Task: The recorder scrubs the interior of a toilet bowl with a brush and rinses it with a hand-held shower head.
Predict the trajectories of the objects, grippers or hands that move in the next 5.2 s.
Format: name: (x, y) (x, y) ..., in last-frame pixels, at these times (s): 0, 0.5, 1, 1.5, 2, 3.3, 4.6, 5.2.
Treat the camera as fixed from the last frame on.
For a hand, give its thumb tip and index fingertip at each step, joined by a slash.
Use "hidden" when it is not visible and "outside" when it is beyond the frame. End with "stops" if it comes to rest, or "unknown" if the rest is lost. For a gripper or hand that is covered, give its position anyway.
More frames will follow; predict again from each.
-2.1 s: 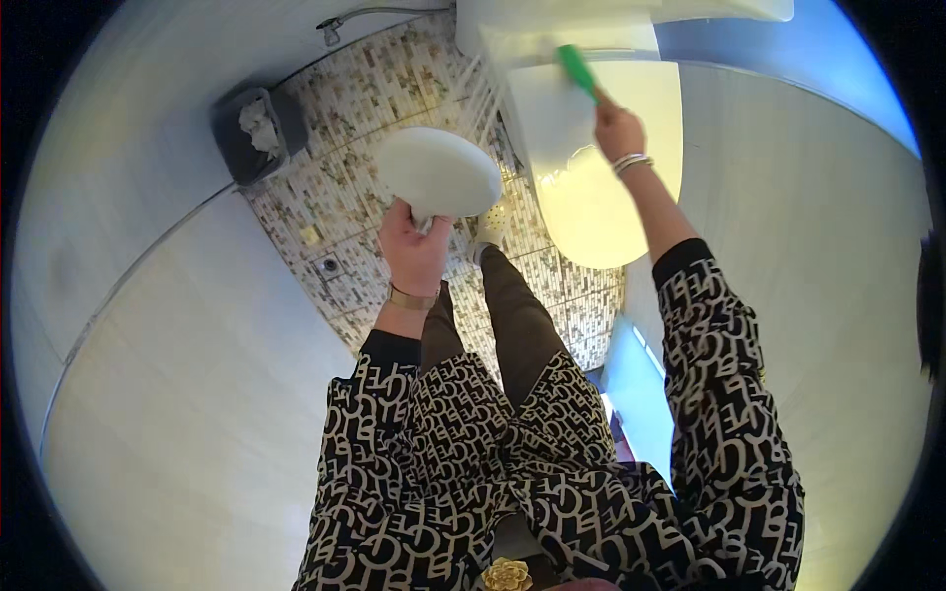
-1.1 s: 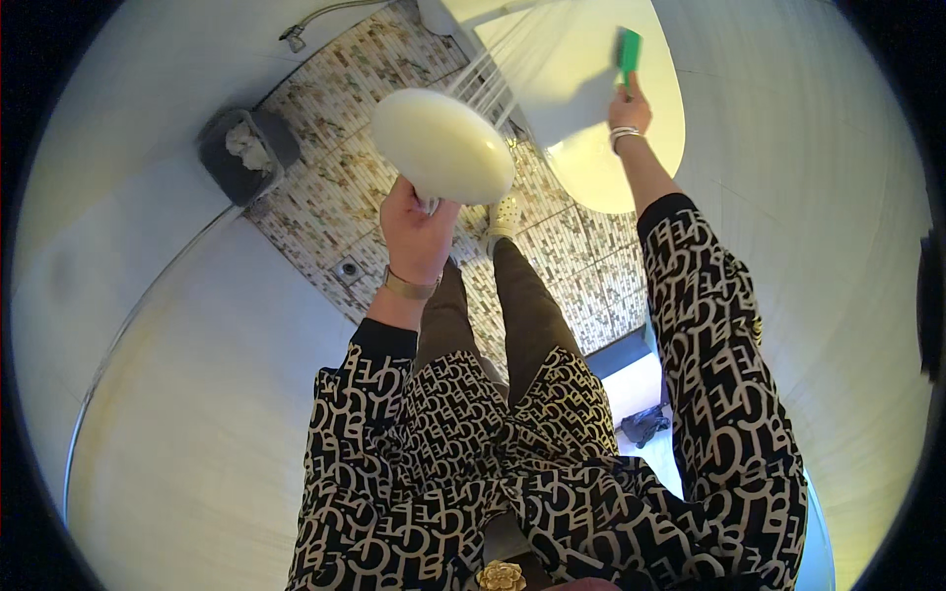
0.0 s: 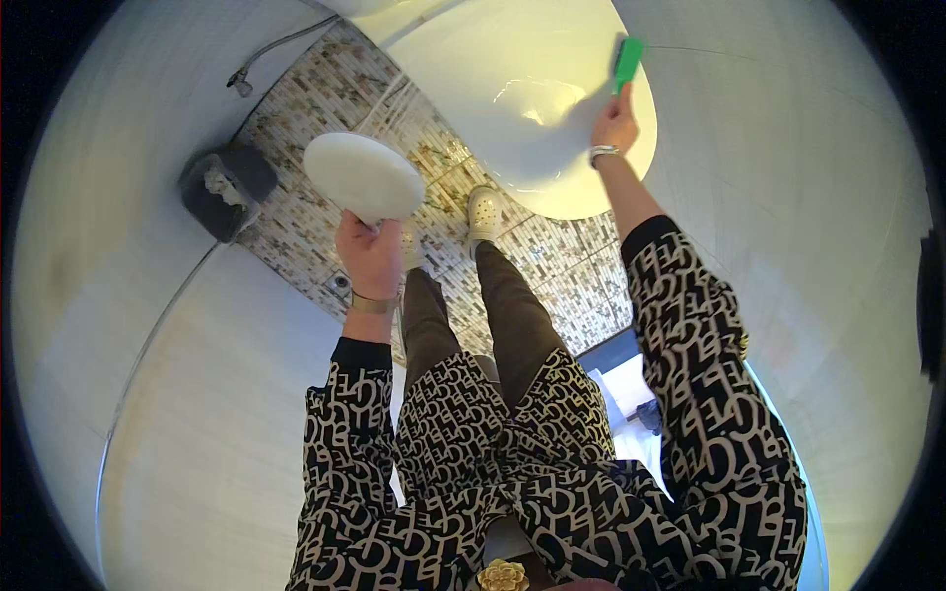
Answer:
white round shower head: (364, 177) (308, 199) (311, 220) (316, 226) (337, 232) (451, 254) (358, 218) (394, 222)
green scrub brush: (627, 65) (481, 63) (431, 85) (415, 54) (424, 67) (590, 186) (588, 40) (539, 90)
left hand: (396, 206)/(384, 193) (352, 222)/(342, 217) (340, 254)/(332, 240) (334, 262)/(328, 247) (350, 267)/(347, 250) (463, 289)/(458, 279) (358, 256)/(352, 251) (415, 259)/(408, 247)
right hand: (607, 103)/(624, 81) (510, 111)/(503, 79) (478, 113)/(446, 88) (442, 83)/(435, 67) (458, 104)/(441, 75) (576, 221)/(596, 201) (543, 63)/(552, 51) (535, 137)/(553, 110)

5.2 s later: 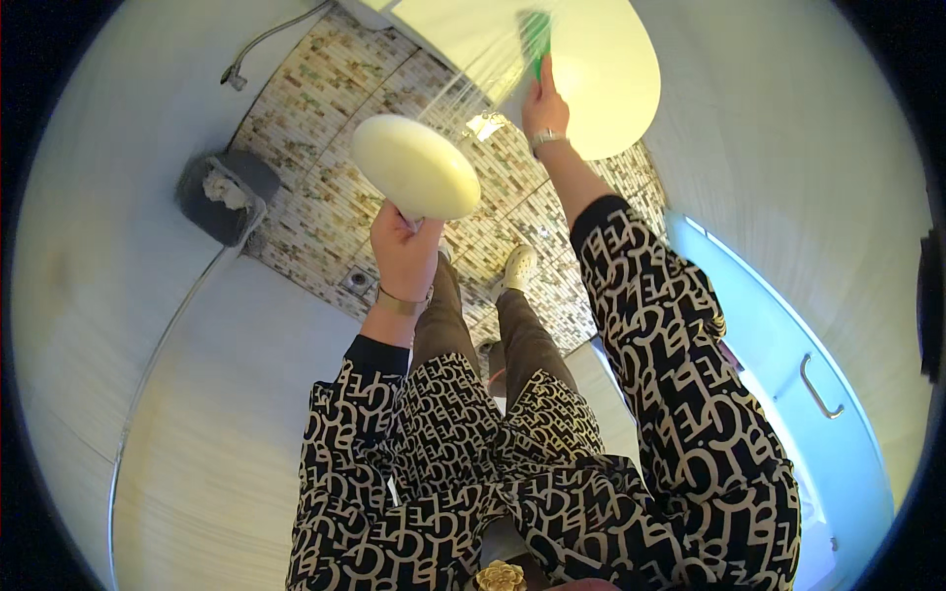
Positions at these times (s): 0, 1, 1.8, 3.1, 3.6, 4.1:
white round shower head: (415, 167) (430, 199) (406, 221) (381, 222) (520, 61) (409, 129)
green scrub brush: (537, 41) (635, 67) (643, 116) hidden (549, 18) outside
white toilet lid: (547, 62) (547, 62) (524, 36) hidden hidden hidden
left hand: (443, 203)/(433, 193) (482, 225)/(470, 213) (435, 241)/(432, 245) (409, 246)/(399, 230) (474, 127)/(453, 92) (424, 162)/(400, 137)
right hand: (540, 88)/(553, 59) (647, 94)/(642, 99) (617, 114)/(614, 118) outside (565, 89)/(563, 85) outside

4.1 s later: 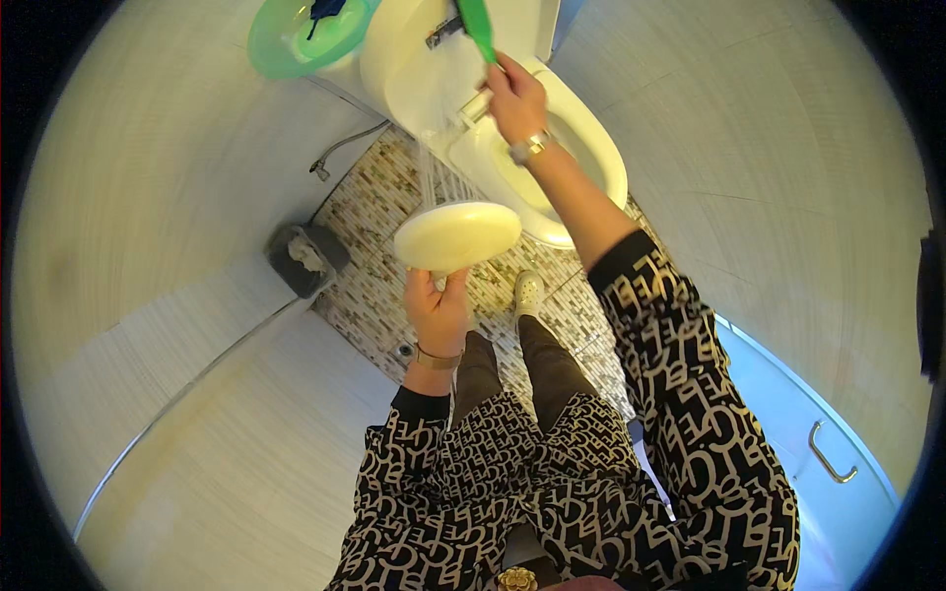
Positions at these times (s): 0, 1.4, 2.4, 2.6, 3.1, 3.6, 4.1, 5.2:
white round shower head: (457, 236) (454, 261) (455, 268) (438, 273) (444, 277) (466, 263) (456, 272) (508, 275)
green scrub brush: (477, 25) (536, 102) (547, 105) (535, 108) (532, 104) (615, 113) (595, 127) (634, 212)
left hand: (465, 258)/(452, 241) (463, 291)/(456, 273) (464, 295)/(457, 278) (450, 298)/(442, 283) (460, 296)/(452, 278) (466, 291)/(461, 275) (461, 298)/(455, 280) (487, 307)/(483, 287)
right hand: (495, 74)/(495, 62) (555, 127)/(555, 118) (560, 128)/(564, 132) (538, 136)/(542, 141) (537, 120)/(541, 115) (601, 134)/(604, 135) (610, 155)/(613, 146) (657, 218)/(657, 210)

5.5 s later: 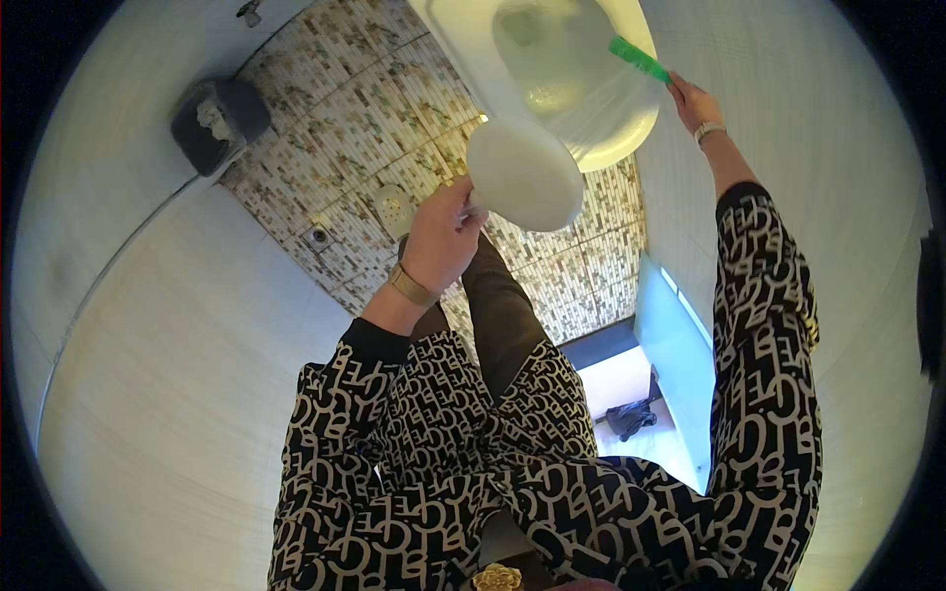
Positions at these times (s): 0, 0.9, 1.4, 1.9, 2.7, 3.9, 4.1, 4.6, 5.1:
white round shower head: (523, 176) (407, 150) (421, 147) (378, 152) (411, 148) (465, 176) (502, 174) (543, 200) (510, 174)
green scrub brush: (640, 59) (492, 50) (584, 0) (575, 2) (503, 11) (568, 135) (593, 134) (633, 138) (638, 61)
left hand: (478, 215)/(481, 184) (415, 192)/(408, 174) (427, 190)/(419, 171) (403, 189)/(397, 171) (432, 187)/(423, 166) (461, 207)/(457, 187) (488, 207)/(484, 189) (509, 224)/(509, 206) (479, 207)/(478, 186)
right hand: (668, 95)/(665, 84) (496, 77)/(498, 74) (578, 18)/(580, 19) (580, 7)/(581, 6) (516, 37)/(518, 46) (566, 157)/(567, 154) (585, 159)/(585, 159) (633, 156)/(631, 159) (662, 81)/(661, 83)

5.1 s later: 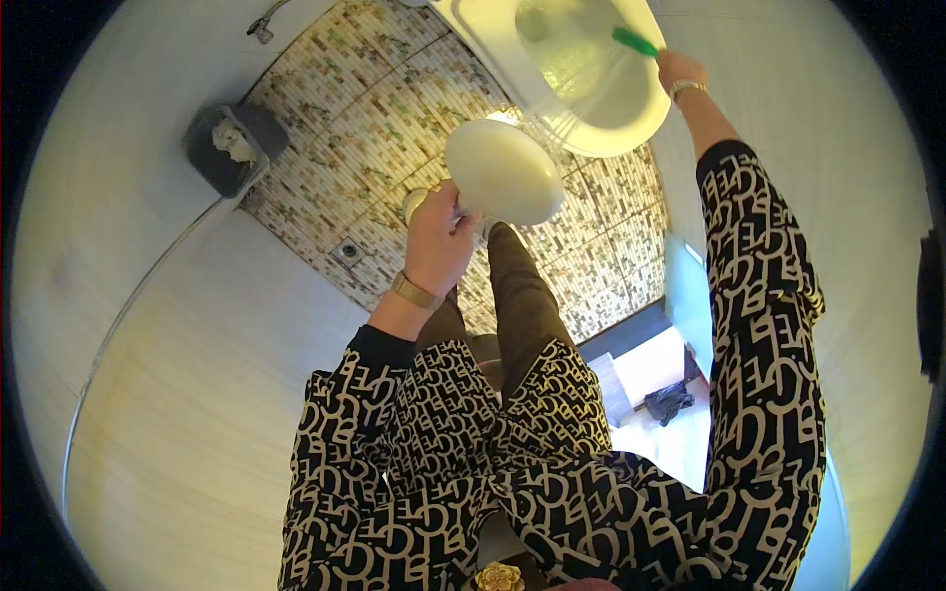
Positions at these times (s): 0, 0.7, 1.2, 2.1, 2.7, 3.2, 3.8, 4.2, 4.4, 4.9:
white round shower head: (504, 173) (437, 145) (448, 158) (437, 185) (427, 206) (423, 208) (448, 188) (407, 248) (419, 242) (444, 213)
green scrub brush: (637, 43) (532, 22) (636, 118) (657, 120) (791, 84) (734, 8) outside outside outside outside
white toilet seat ring: (569, 62) (569, 62) (569, 62) (552, 52) (626, 10) outside stops
left hand: (477, 209)/(473, 189) (452, 187)/(444, 171) (457, 198)/(451, 180) (433, 224)/(430, 202) (424, 231)/(414, 216) (427, 236)/(422, 218) (470, 202)/(468, 166) (469, 222)/(437, 164) (477, 216)/(453, 162) (460, 216)/(467, 176)
right hand: (665, 61)/(665, 63) (521, 66)/(528, 73) (622, 146)/(639, 150) (619, 123)/(617, 126) (747, 80)/(743, 83) unknown

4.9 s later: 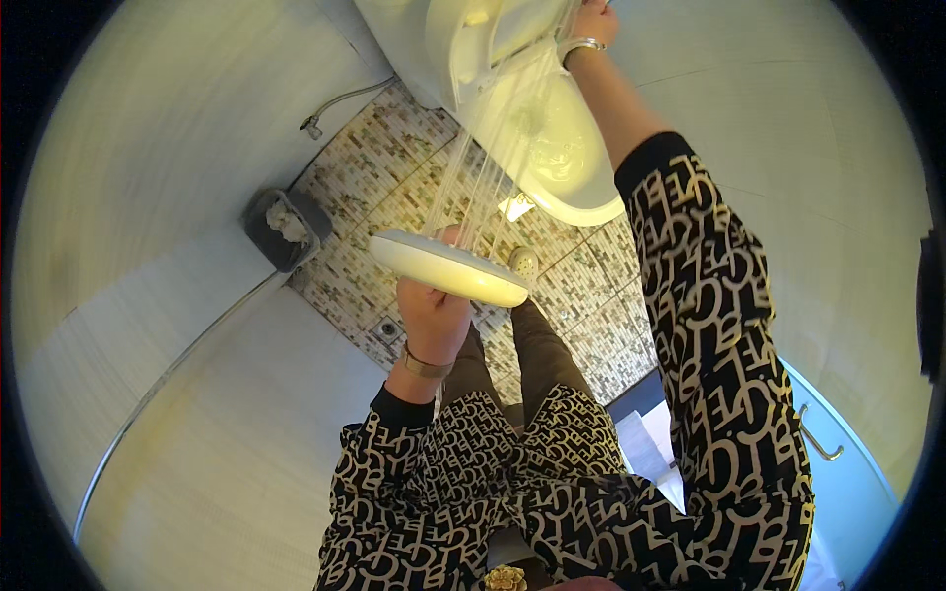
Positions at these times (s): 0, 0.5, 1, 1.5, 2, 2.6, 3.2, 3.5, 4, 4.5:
white round shower head: (448, 269) (417, 273) (424, 266) (458, 245) (478, 235) (501, 233) (413, 251) (427, 242) (458, 258) (483, 276)
green scrub brush: (520, 40) (517, 68) (545, 99) (502, 116) (607, 109) (619, 160) (479, 162) (466, 136) (600, 205) (627, 226)
left hand: (459, 270)/(461, 243) (435, 280)/(435, 264) (450, 269)/(451, 253) (466, 260)/(461, 246) (478, 255)/(475, 239) (490, 262)/(486, 246) (442, 272)/(434, 260) (447, 269)/(440, 259) (462, 287)/(456, 276) (469, 304)/(465, 292)
right hand: outside (537, 36)/(518, 43) (549, 120)/(550, 124) (513, 149)/(516, 126) (626, 149)/(619, 123) (640, 183)/(628, 161) (504, 184)/(508, 164) (492, 178)/(489, 156) (590, 240)/(595, 217) (617, 261)/(623, 240)

